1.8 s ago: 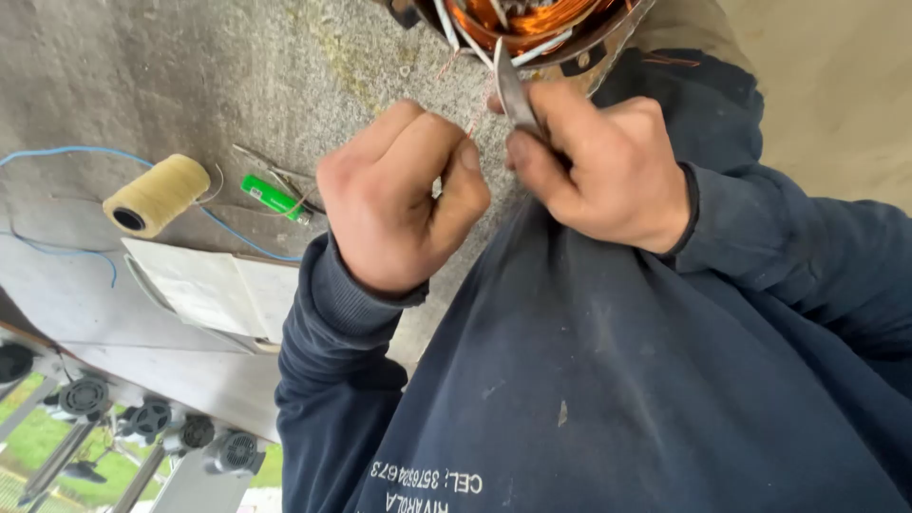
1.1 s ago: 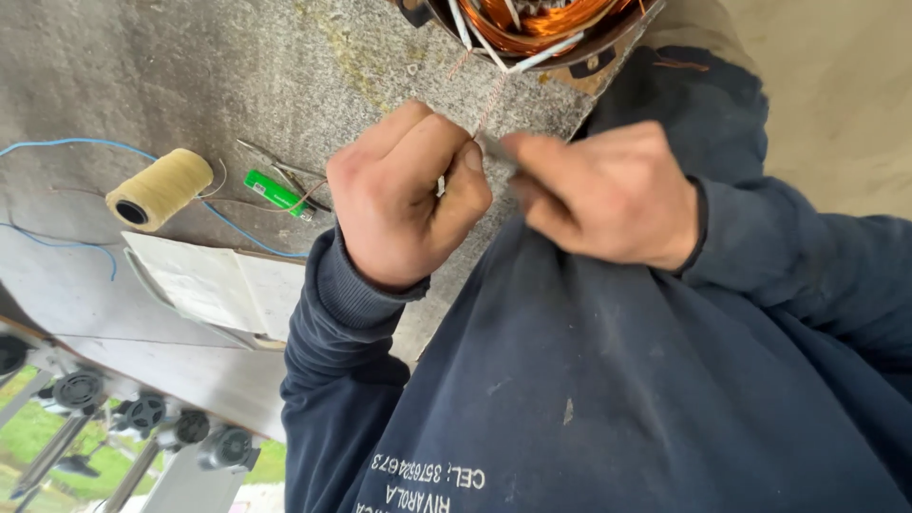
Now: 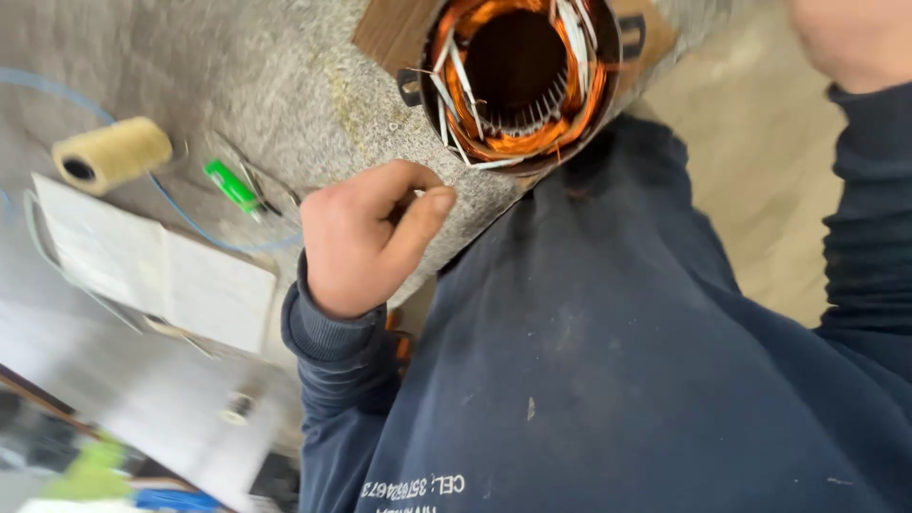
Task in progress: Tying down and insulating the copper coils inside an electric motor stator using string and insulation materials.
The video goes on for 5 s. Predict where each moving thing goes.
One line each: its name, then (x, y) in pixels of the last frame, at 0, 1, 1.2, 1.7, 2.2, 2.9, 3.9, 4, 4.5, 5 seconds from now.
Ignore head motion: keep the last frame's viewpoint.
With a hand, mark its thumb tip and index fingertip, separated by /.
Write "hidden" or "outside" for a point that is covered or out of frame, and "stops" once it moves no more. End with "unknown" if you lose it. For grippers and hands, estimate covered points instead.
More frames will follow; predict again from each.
red-handled cutting pliers: hidden outside (650, 229) (509, 238) (507, 240) (503, 228) (492, 223) (490, 214) (535, 234) outside
left hand: (443, 192)/(434, 192) (431, 214)/(436, 209) (411, 227)/(425, 221) (399, 220)/(400, 218) (416, 223)/(408, 213) (414, 225)/(409, 216) (405, 210)/(397, 202) (401, 208)/(396, 205) (118, 85)/(114, 78) unknown

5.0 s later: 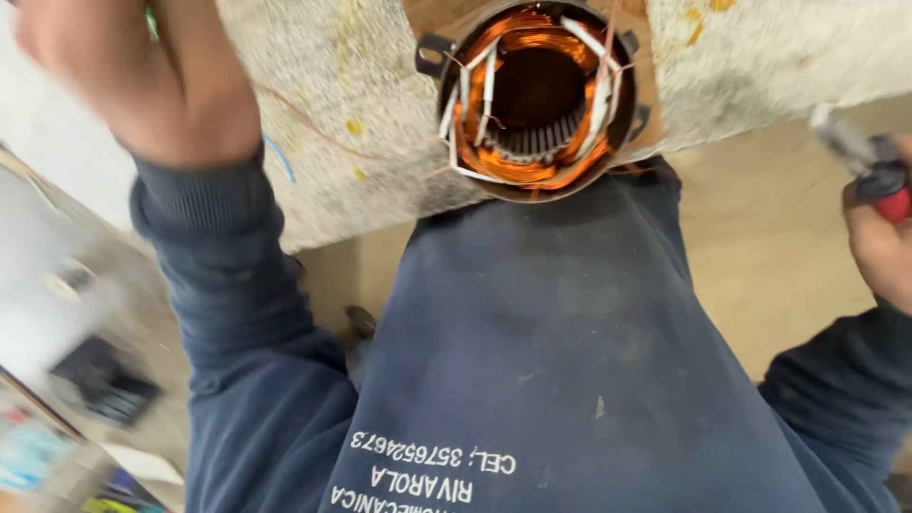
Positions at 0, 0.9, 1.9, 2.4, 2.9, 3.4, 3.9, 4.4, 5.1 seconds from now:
steel knife blade: hidden outside outside outside (658, 182) (609, 159) (674, 167) (598, 172) (592, 173)
red-handled cutting pliers: (872, 168) outside stops
motor stator with copper coils: (536, 97) (545, 101) (560, 127) (547, 99) stops
right hand: (855, 198)/(859, 185) (675, 133)/(668, 103) (801, 80)/(787, 62) (806, 14)/outside (705, 192)/(692, 172) (650, 209)/(595, 185) (718, 170)/(689, 148) (633, 183)/(613, 150) (629, 197)/(618, 165)

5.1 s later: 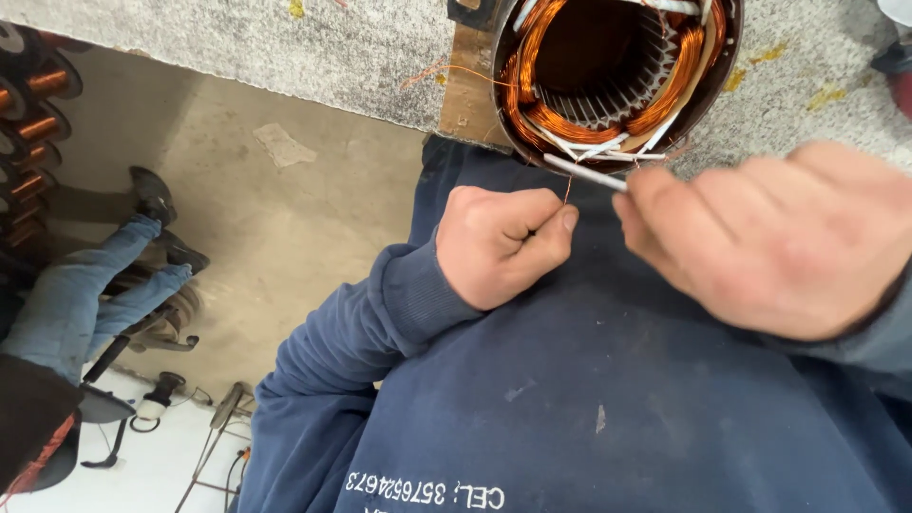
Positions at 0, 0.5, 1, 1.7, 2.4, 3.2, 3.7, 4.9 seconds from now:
steel knife blade: (593, 175) (596, 189) (658, 257) (586, 178) (560, 201) (546, 218) (542, 204) (628, 131)
left hand: (572, 220)/(547, 237) (573, 230)/(549, 242) (533, 233)/(518, 246) (560, 214)/(548, 218) (542, 212)/(530, 215) (530, 213)/(512, 214) (523, 209)/(509, 212) (591, 197)/(582, 208)
right hand: (639, 220)/(653, 185) (645, 231)/(663, 195) (672, 268)/(672, 243) (577, 212)/(598, 197) (558, 238)/(578, 226) (557, 241)/(576, 229) (550, 232)/(571, 219) (700, 121)/(685, 83)

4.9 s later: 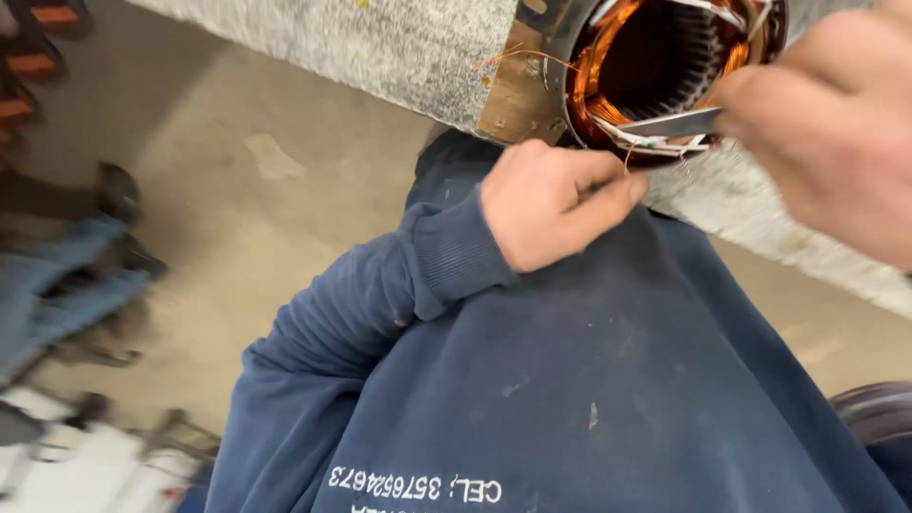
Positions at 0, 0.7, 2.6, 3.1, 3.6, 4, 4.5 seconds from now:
steel knife blade: (680, 124) (649, 134) hidden (647, 183) (651, 165) (661, 160) (701, 77)
left hand: (638, 185)/(622, 200) (629, 204)/(605, 205) (625, 185)/(596, 176) (645, 171)/(642, 164) (636, 168)/(626, 161) (653, 139)/(645, 129) (643, 68)/(651, 58)
right hand: (740, 121)/(733, 86) (712, 107)/(688, 91) unknown

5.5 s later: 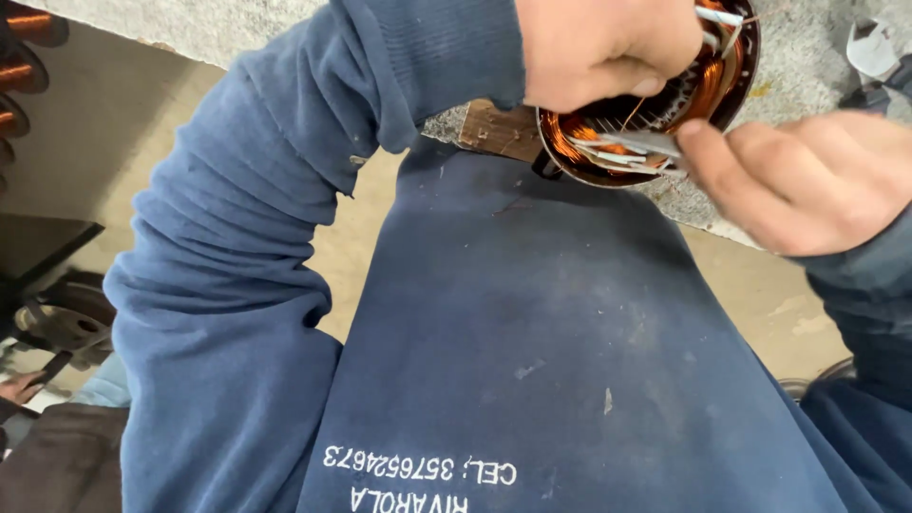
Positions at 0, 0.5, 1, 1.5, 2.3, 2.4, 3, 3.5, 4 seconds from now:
steel knife blade: (648, 143) (663, 143) (698, 97) (671, 129) (696, 104) (661, 143) (597, 234) (596, 162) (599, 150)
left hand: (652, 77)/(675, 74) (674, 77)/(678, 72) (670, 68)/(658, 57) (669, 70)/(664, 53) (659, 88)/(651, 75) (654, 90)/(640, 74) (598, 153)/(622, 105) (598, 130)/(607, 120) (562, 128)/(572, 122)
right hand: (727, 132)/(714, 107) (726, 151)/(719, 115) (746, 132)/(725, 97) (750, 166)/(732, 106) (767, 128)/(736, 94) (753, 134)/(724, 103) (594, 271)/(612, 232) (564, 200)/(623, 173) (538, 217)/(623, 189)

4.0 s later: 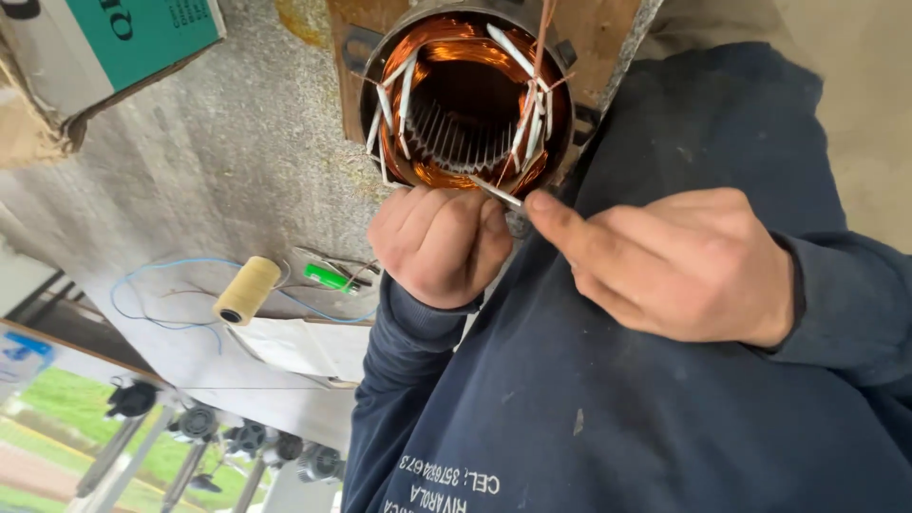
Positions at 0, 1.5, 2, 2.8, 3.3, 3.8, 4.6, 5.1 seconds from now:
steel knife blade: (500, 194) (522, 190) (541, 196) (557, 177) (565, 171) (666, 185) (517, 193) (532, 199)
left hand: (494, 199)/(484, 200) (497, 208)/(490, 211) (496, 205)/(487, 209) (487, 176)/(479, 186) (473, 186)/(466, 198) (436, 217)/(423, 192) (544, 58)/(556, 34) unknown
right hand: (582, 233)/(537, 181) (618, 228)/(572, 196) (638, 232)/(585, 197) (657, 185)/(578, 167) (663, 170)/(582, 156) (740, 171)/(724, 185) (570, 219)/(546, 228) (577, 219)/(556, 226)

